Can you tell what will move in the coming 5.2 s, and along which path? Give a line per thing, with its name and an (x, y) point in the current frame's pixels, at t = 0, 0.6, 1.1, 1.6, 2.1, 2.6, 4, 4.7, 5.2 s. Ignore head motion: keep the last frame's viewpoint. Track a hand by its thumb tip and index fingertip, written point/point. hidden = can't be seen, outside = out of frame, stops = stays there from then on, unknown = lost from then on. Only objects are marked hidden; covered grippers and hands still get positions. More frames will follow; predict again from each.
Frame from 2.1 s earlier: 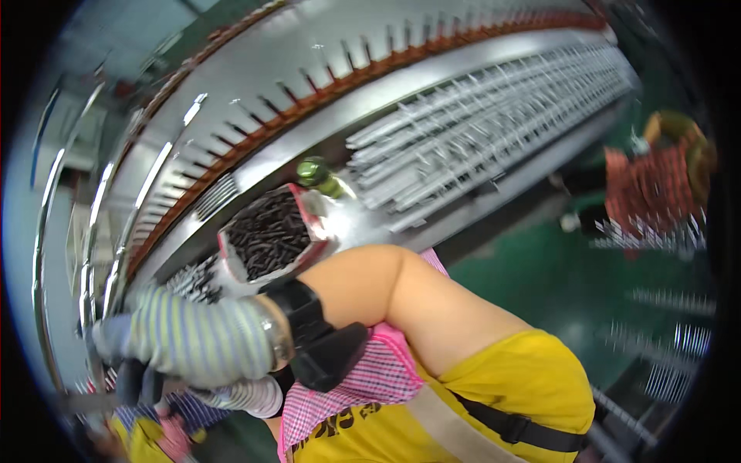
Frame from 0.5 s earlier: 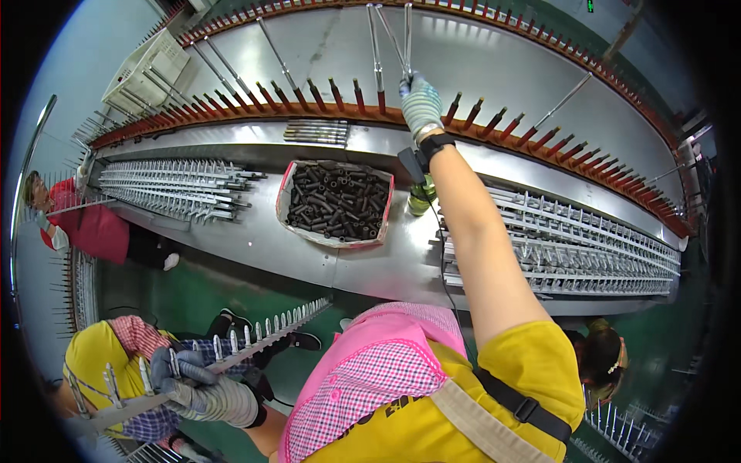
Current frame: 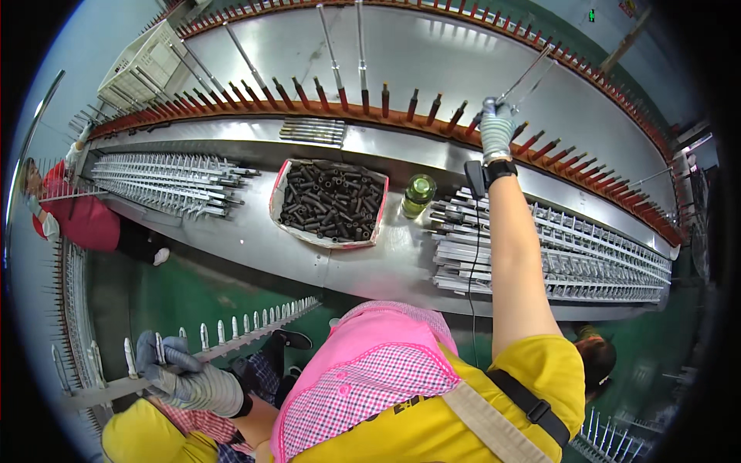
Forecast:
long metal peg rack: (203, 357) (173, 370) (192, 317) (191, 359) (196, 397) (188, 317) (132, 181) hidden hidden
bunch of chrome tubes: (527, 75) (498, 104) hidden hidden hidden hidden hidden hidden hidden
bunch of chrome tubes: (25, 150) (58, 224) (109, 3) (492, 95) (369, 37) hidden hidden hidden hidden
left hand: (145, 368)/(147, 338) (191, 372)/(182, 349) (216, 317)/(204, 280) (173, 351)/(168, 334) (190, 391)/(170, 374) (204, 323)/(205, 305) (155, 306)/(160, 305) (166, 345)/(172, 348) (120, 437)/(129, 460)
right hand: (488, 99)/(491, 105) (471, 107)/(474, 105) unknown

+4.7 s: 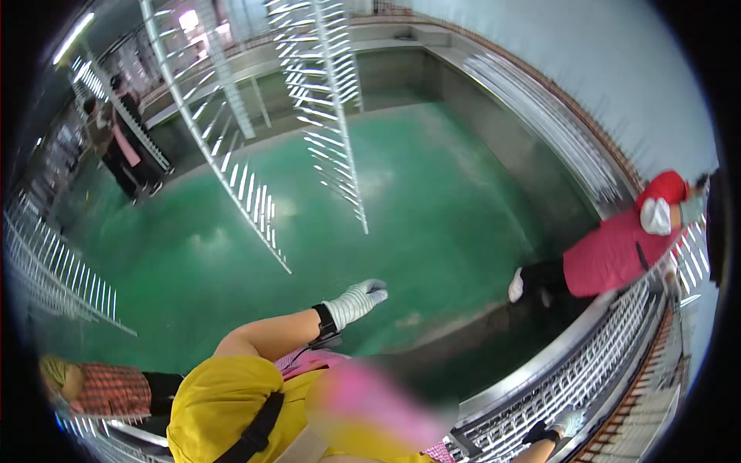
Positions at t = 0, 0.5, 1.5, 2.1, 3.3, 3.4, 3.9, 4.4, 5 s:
long metal peg rack: (342, 122) (342, 122) (360, 197) (398, 267) (405, 249) (414, 241) (471, 276) (466, 300) (462, 308)
bunch of chrome tubes: hidden hidden (413, 322) (384, 432) outside hidden hidden hidden hidden
bunch of chrome tubes: hidden hidden hidden hidden hidden hidden (433, 432) outside outside
left hand: (384, 292)/(382, 284) (352, 96)/(318, 77) (354, 135)/(367, 148) (412, 136)/(406, 155) (507, 182)/(516, 164) (506, 172)/(516, 155) (501, 172)/(512, 154) (527, 258)/(537, 245) (557, 299)/(568, 302)
right hand: (575, 413)/(585, 410) (455, 303)/(469, 283) (381, 351)/(394, 355) (377, 398)/(382, 397) outside outside (427, 404)/(426, 396) (449, 449)/(451, 448) outside

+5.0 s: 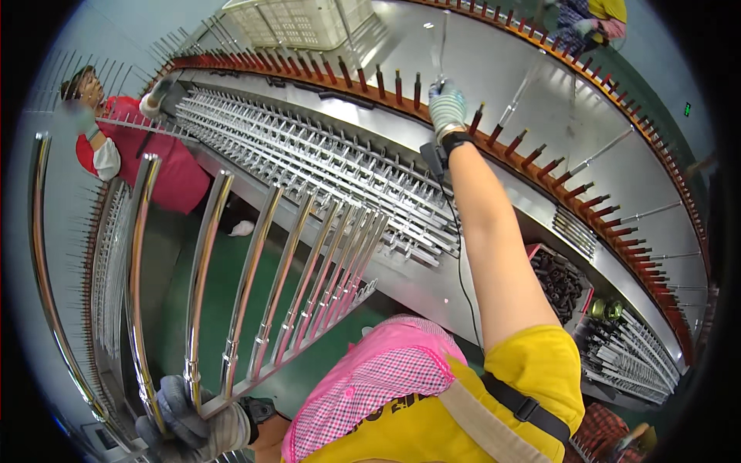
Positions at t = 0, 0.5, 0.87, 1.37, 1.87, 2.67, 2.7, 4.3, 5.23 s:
long metal peg rack: (243, 388) (250, 371) (238, 372) (251, 392) (258, 369) (274, 379) (276, 379) (284, 355) (289, 347)
bunch of chrome tubes: (441, 58) (500, 106) hidden hidden hidden hidden hidden hidden hidden
bunch of chrome tubes: hidden hidden hidden (386, 260) (403, 263) (519, 130) (532, 158) hidden hidden
bunch of chrome tubes: hidden hidden hidden hidden hidden hidden hidden (401, 237) (586, 208)
left hand: (163, 398)/(155, 408) (153, 376)/(140, 378) (142, 430)/(145, 417) (149, 435)/(160, 426) (170, 408)/(151, 382) (157, 444)/(169, 433) (161, 447)/(175, 438) (146, 401)/(147, 362) (146, 401)/(127, 354)
right hand: (436, 85)/(443, 87) (487, 106)/(488, 114) (443, 167)/(451, 156) (352, 292)/(346, 302) (362, 295)/(355, 300) (496, 125)/(499, 121) (500, 133)/(503, 125) (352, 299)/(343, 303) (577, 188)/(576, 182)

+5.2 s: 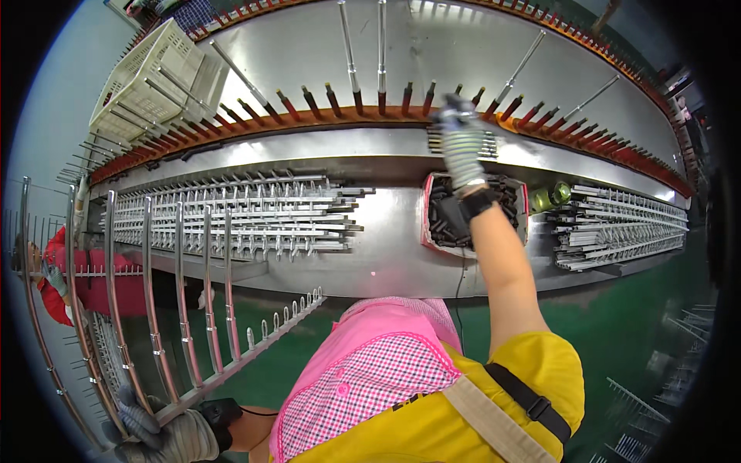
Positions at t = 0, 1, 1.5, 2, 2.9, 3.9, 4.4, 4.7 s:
long metal peg rack: (214, 380) (222, 442) (258, 414) (317, 402) (272, 401) outside (434, 439) (436, 447)
bunch of chrome tubes: hidden (285, 283) (387, 193) (549, 74) (569, 67) hidden hidden hidden
bunch of chrome tubes: hidden hidden hidden hidden hidden (426, 315) (513, 182) (579, 95)
left hand: (126, 443)/(105, 412) outside/(130, 436) outside/(144, 430) outside outside/(167, 461) outside/(388, 449) (423, 462)/(425, 423) outside/(408, 459)
right hand: (452, 102)/(449, 97) (272, 341)/(268, 343) (336, 254)/(333, 269) (522, 89)/(520, 88) (545, 94)/(544, 98) (416, 349)/(403, 356) (478, 226)/(474, 236) (545, 98)/(541, 97)

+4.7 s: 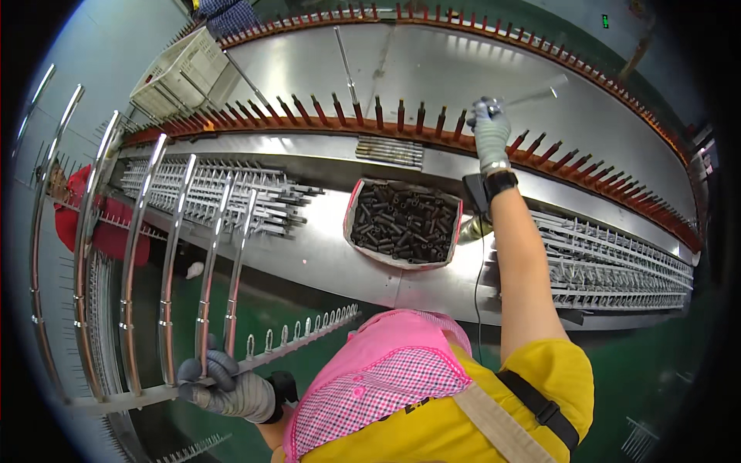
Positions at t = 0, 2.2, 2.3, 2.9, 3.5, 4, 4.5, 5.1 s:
long metal peg rack: (220, 373) (165, 358) (179, 399) (204, 353) (206, 355) (215, 336) (201, 374) (228, 341)
bunch of chrome tubes: hidden hidden hidden (319, 252) (422, 66) (488, 106) (465, 101) hidden
left hand: (180, 388)/(190, 359) (213, 387)/(206, 362) (198, 406)/(198, 383) (181, 355)/(203, 336) (166, 364)/(192, 351) (164, 340)/(186, 324) (168, 372)/(179, 352) (209, 338)/(216, 307)
right hand: (479, 102)/(477, 103) (332, 292)/(335, 295) (330, 329)/(329, 328) (303, 292)/(300, 301) (416, 97)/(423, 101) (480, 101)/(483, 105) (447, 107)/(454, 107) (328, 249)/(321, 261)

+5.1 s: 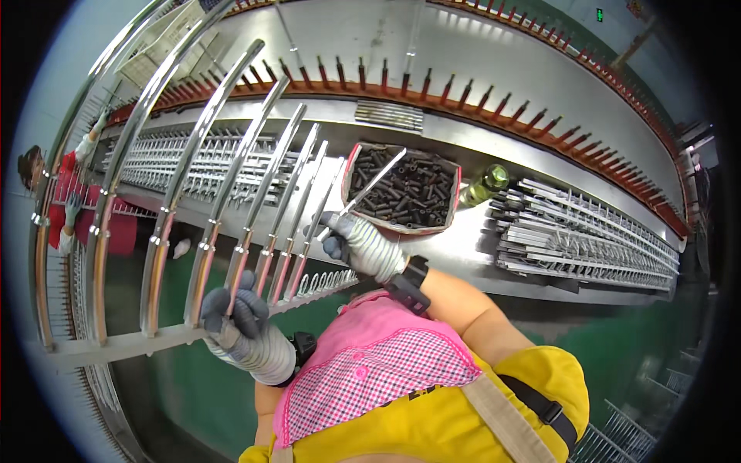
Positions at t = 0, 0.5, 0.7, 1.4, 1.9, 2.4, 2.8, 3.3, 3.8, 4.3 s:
long metal peg rack: (237, 321) (243, 321) (240, 320) (249, 316) (236, 347) (225, 311) (259, 281) (287, 261) (261, 298) (270, 282)
bunch of chrome tubes: (361, 193) (501, 96) (482, 38) (564, 98) (508, 45) hidden hidden hidden hidden hidden
bunch of chrome tubes: hidden hidden hidden hidden hidden hidden (353, 196) (385, 174) (475, 51) (550, 94)
left hand: (216, 320)/(220, 283) (222, 317)/(237, 290) (220, 318)/(237, 292) (210, 322)/(247, 318) (203, 353)/(219, 322) (232, 298)/(240, 275) (275, 268)/(282, 249) (314, 252)/(318, 237) (272, 282)/(277, 264) (269, 261)/(275, 244)
right hand: (333, 214)/(324, 228) (450, 100)/(447, 97) (460, 65)/(465, 68) (516, 80)/(515, 81) (487, 71)/(489, 77) (328, 238)/(319, 239) (324, 233)/(312, 248) (354, 227)/(339, 240) (452, 68)/(453, 69) (504, 78)/(500, 81)

